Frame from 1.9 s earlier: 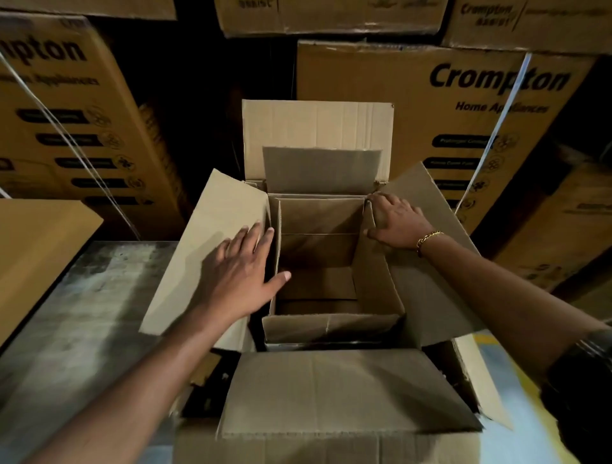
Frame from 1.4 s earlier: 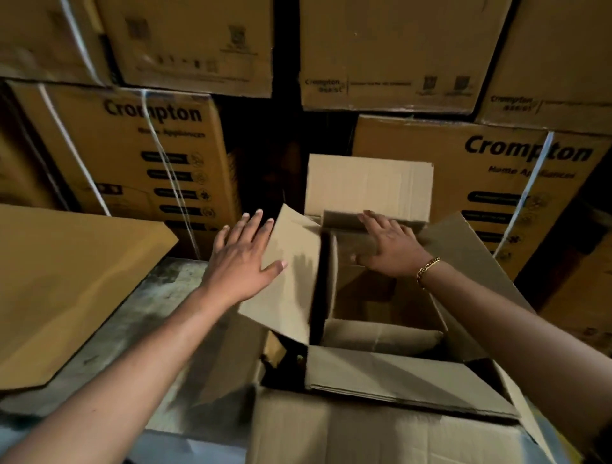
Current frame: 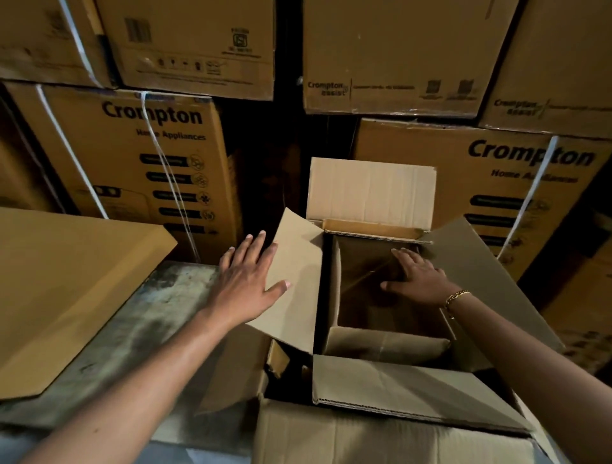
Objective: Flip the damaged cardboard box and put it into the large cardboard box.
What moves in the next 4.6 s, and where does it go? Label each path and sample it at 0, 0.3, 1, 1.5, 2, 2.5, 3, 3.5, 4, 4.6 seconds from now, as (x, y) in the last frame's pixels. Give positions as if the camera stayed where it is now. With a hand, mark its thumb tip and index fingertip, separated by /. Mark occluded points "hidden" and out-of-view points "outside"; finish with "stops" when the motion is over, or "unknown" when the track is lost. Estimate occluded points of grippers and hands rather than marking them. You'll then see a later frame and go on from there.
damaged yellow-brown cardboard box with white labels: hidden outside outside outside outside outside outside outside outside (160, 121)
left hand: (288, 277)/(274, 237) (196, 274)/(178, 237) outside outside outside outside outside outside outside (74, 158)/(137, 140)
right hand: (382, 284)/(393, 249) (289, 265)/(299, 226) outside outside outside outside outside outside outside (92, 182)/(172, 157)

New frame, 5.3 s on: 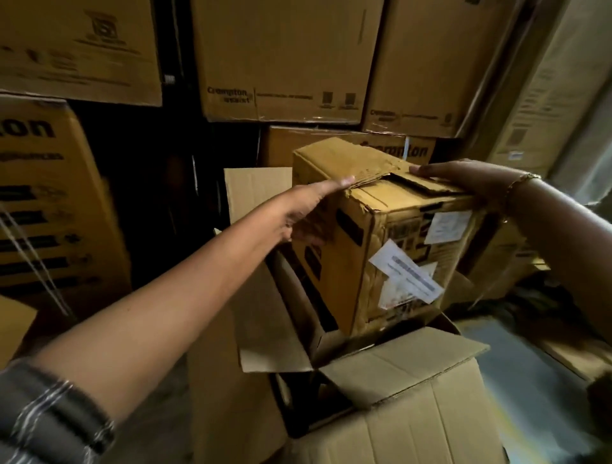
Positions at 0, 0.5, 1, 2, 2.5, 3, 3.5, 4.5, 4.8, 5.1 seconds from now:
damaged yellow-brown cardboard box with white labels: (378, 237) (369, 230) (362, 238) (332, 281) (329, 291) (344, 281) (327, 287) (333, 298) (331, 302) (325, 298)
left hand: (357, 180)/(336, 199) (347, 185)/(333, 203) (332, 202)/(323, 217) (318, 289)/(295, 274) (320, 304)/(308, 286) (354, 300)/(315, 271) (289, 293)/(282, 275) (347, 319)/(323, 325) stops
right hand: (413, 173)/(419, 189) (393, 173)/(392, 183) (378, 182)/(385, 195) (357, 276)/(362, 270) (353, 303)/(355, 283) (380, 275)/(372, 244) (355, 285)/(346, 281) (341, 321)/(335, 309) (317, 275)/(317, 243) (309, 251)/(307, 228)

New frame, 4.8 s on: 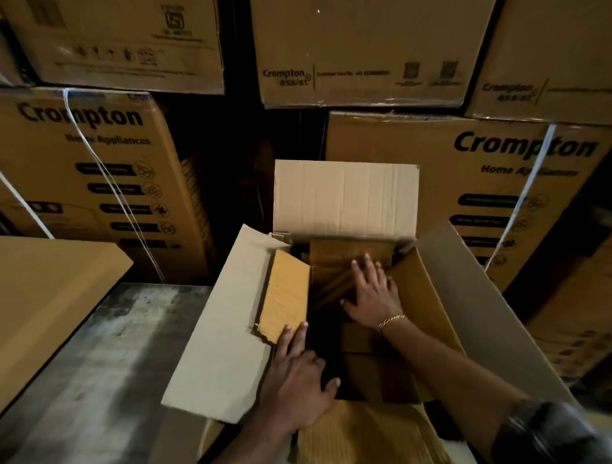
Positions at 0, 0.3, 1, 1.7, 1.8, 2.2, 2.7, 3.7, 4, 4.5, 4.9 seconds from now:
damaged yellow-brown cardboard box with white labels: (352, 340) (351, 332) (359, 326) (354, 325) (353, 323) (354, 321) (352, 325) (353, 312) stops
left hand: (342, 376)/(320, 366) (344, 378)/(324, 367) (346, 299)/(335, 261) (331, 280)/(331, 229) (331, 279)/(331, 229) (336, 289)/(336, 241) (340, 388)/(339, 396) (339, 328)/(320, 288) (297, 323)/(295, 283) (328, 298)/(312, 270) (346, 264)/(340, 231)
right hand: (341, 302)/(355, 260) (347, 268)/(355, 238) (349, 274)/(356, 239) (347, 281)/(355, 231) (348, 281)/(355, 231) (358, 277)/(362, 234) (372, 393)/(378, 407) (365, 334)/(375, 299) (398, 322)/(421, 287) (384, 297)/(396, 269) (354, 254)/(360, 226)

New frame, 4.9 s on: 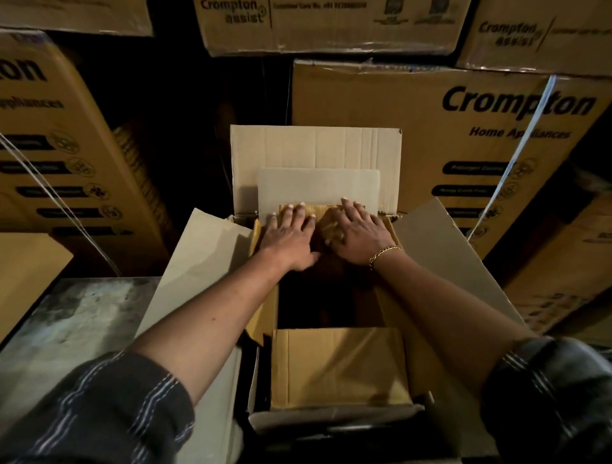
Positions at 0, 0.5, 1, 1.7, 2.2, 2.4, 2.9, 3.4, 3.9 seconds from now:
damaged yellow-brown cardboard box with white labels: (330, 301) (329, 314) (335, 310) (331, 318) (342, 337) (340, 336) (335, 327) stops
left hand: (320, 251)/(312, 212) (318, 242)/(312, 213) (323, 255)/(314, 218) (320, 385)/(319, 384) (334, 427)/(332, 409) (337, 421)/(329, 399) (333, 401)/(314, 360) (285, 388)/(268, 321) (235, 419)/(218, 313)
right hand: (328, 239)/(335, 205) (324, 236)/(336, 210) (330, 249)/(340, 216) (368, 391)/(358, 396) (350, 454)/(357, 424) (352, 446)/(354, 407) (369, 409)/(356, 375) (427, 368)/(421, 310) (432, 401)/(452, 312)

